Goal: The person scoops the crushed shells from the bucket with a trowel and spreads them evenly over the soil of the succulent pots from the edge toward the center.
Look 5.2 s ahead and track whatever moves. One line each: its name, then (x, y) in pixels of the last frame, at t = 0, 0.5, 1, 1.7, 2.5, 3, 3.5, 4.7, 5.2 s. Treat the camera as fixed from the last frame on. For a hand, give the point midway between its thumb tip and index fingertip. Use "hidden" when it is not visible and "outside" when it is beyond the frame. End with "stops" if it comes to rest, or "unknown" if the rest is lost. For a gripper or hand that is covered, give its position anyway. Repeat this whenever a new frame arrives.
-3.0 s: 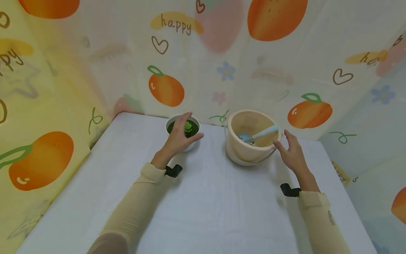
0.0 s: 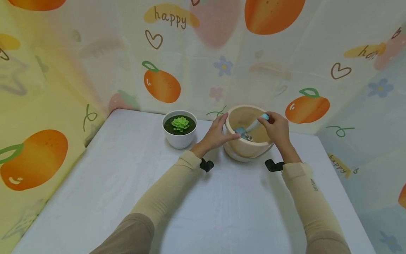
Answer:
light blue trowel: (251, 126) (248, 124) (258, 126) (244, 122) (245, 124) (249, 125) (251, 124) (257, 121) (264, 119)
scoop of crushed shells: hidden hidden hidden hidden hidden hidden (241, 134) (241, 126) (247, 124)
right hand: (257, 117) (247, 117) (255, 119) (241, 114) (240, 117) (245, 117) (251, 113) (266, 107) (275, 108)

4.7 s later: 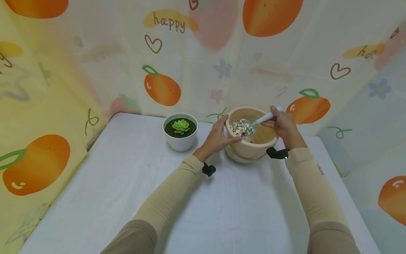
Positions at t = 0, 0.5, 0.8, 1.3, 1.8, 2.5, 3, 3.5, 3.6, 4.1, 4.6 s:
light blue trowel: (257, 122) (264, 121) (267, 121) (269, 122) (269, 122) (268, 119) (265, 116) (258, 113) (257, 112) (249, 109) (239, 109)
scoop of crushed shells: (241, 128) (247, 126) (249, 126) (251, 125) (251, 125) (249, 121) (246, 119) (240, 115) (238, 114) (230, 111) (221, 112)
right hand: (266, 108) (275, 109) (279, 109) (282, 111) (283, 112) (283, 108) (280, 105) (273, 102) (271, 101) (263, 98) (254, 99)

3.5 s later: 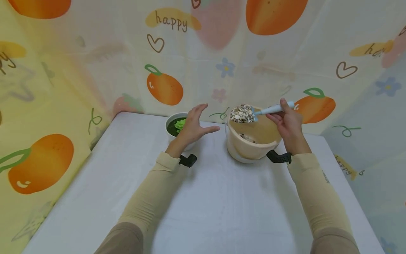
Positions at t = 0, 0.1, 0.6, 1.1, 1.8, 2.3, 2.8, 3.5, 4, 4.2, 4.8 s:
light blue trowel: (261, 112) (260, 111) (252, 109) (242, 109) (227, 109) (218, 108) (210, 109) (203, 112) (201, 114) (200, 115) (197, 115)
scoop of crushed shells: (242, 114) (241, 113) (232, 111) (223, 112) (209, 112) (201, 111) (193, 112) (186, 116) (185, 119) (184, 121) (181, 121)
left hand: (209, 117) (207, 117) (195, 116) (185, 117) (177, 120) (174, 123) stops
right hand: (277, 101) (275, 100) (267, 98) (257, 98) (241, 98) (231, 97) (223, 98) (215, 100) (212, 102) (210, 103) (206, 104)

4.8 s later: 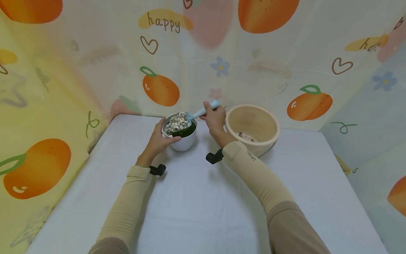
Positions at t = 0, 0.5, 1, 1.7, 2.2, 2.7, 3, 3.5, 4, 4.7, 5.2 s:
right hand: (202, 104) (200, 104) (194, 106) (192, 107) (194, 106) (194, 107) stops

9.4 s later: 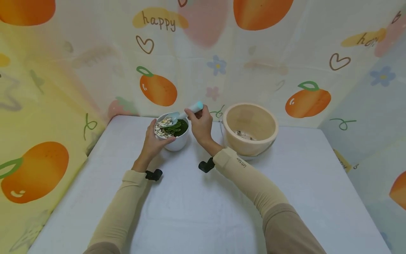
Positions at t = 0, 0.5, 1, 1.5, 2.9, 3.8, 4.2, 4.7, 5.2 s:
right hand: (186, 109) (182, 110) (180, 109) (178, 109) (176, 110) (176, 110) (175, 109) (174, 109) (177, 107)

